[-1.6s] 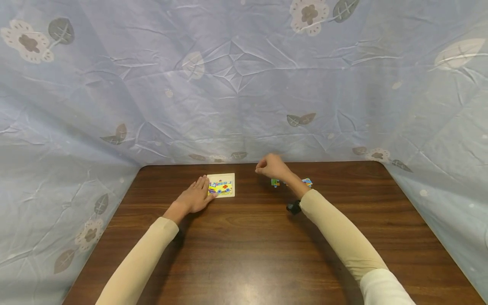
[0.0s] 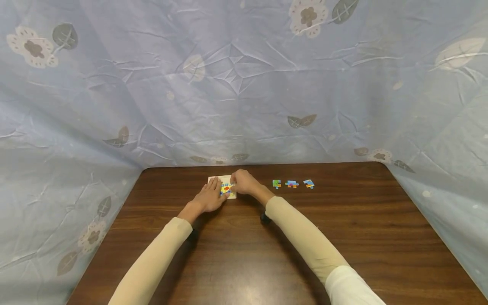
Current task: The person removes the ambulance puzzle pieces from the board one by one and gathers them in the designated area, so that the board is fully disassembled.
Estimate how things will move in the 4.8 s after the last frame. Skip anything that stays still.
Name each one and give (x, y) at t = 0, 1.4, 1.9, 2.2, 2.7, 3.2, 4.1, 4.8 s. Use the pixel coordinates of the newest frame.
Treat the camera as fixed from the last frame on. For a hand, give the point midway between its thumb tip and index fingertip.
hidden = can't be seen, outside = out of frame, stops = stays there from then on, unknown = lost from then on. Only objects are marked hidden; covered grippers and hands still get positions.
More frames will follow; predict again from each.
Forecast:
yellow puzzle piece with red patch: (227, 188) (236, 178) (256, 173) (273, 174) (300, 181) (308, 186) (312, 194) (312, 194)
right hand: (231, 186) (238, 175) (259, 169) (276, 172) (303, 178) (313, 184) (316, 190) (314, 191)

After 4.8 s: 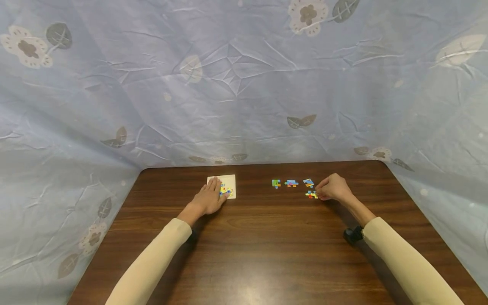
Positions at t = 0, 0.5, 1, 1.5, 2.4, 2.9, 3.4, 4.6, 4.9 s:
right hand: (314, 192) (314, 191) (310, 174) (274, 166) (228, 182) (222, 185) (222, 186) (221, 184) (223, 181)

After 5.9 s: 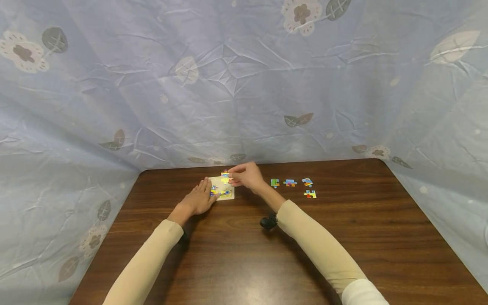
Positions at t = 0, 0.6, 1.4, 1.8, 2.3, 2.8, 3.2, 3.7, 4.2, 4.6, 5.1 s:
yellow and blue cross-shaped puzzle piece: (226, 177) (242, 183) (276, 190) (288, 190) (291, 192) stops
right hand: (227, 173) (245, 178) (278, 185) (290, 186) (293, 188) (296, 190) (294, 190) (294, 190) (294, 191) (294, 191) (282, 170)

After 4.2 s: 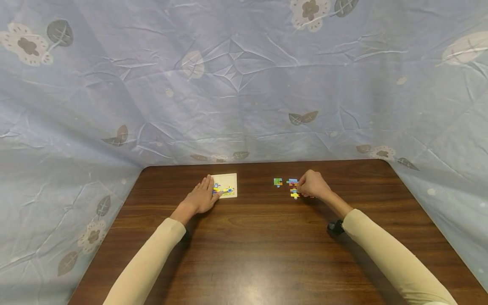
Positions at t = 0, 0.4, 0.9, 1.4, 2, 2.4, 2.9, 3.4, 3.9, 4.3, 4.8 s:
right hand: (297, 190) (297, 189) (285, 169) (257, 167) (220, 180) (216, 185) stops

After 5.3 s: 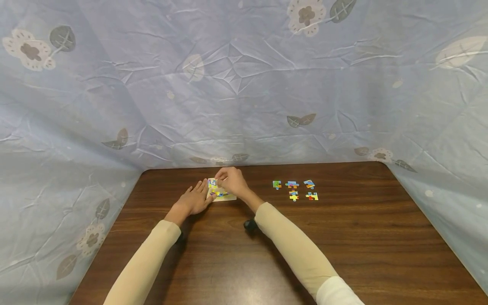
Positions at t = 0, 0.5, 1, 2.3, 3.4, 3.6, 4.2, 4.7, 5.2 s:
blue, white and yellow puzzle piece: (213, 184) (217, 177) (239, 174) (276, 190) (279, 193) stops
right hand: (216, 180) (220, 174) (241, 172) (278, 187) (281, 192) (282, 192) (285, 195) (285, 195) (284, 187)

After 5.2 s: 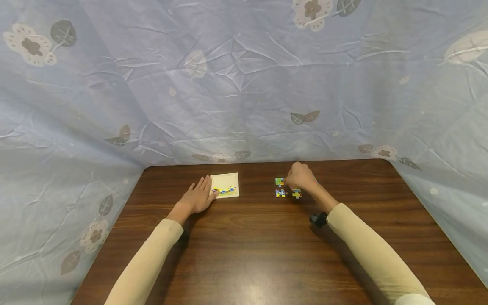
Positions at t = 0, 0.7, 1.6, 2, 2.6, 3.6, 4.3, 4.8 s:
yellow corner puzzle piece with blue wheel: (232, 191) (232, 191) (232, 191) (233, 190) (233, 190) (232, 190) (237, 181) (261, 176)
right hand: (287, 185) (244, 184) (231, 189) (231, 190) (231, 190) (234, 188) (238, 179) (263, 174)

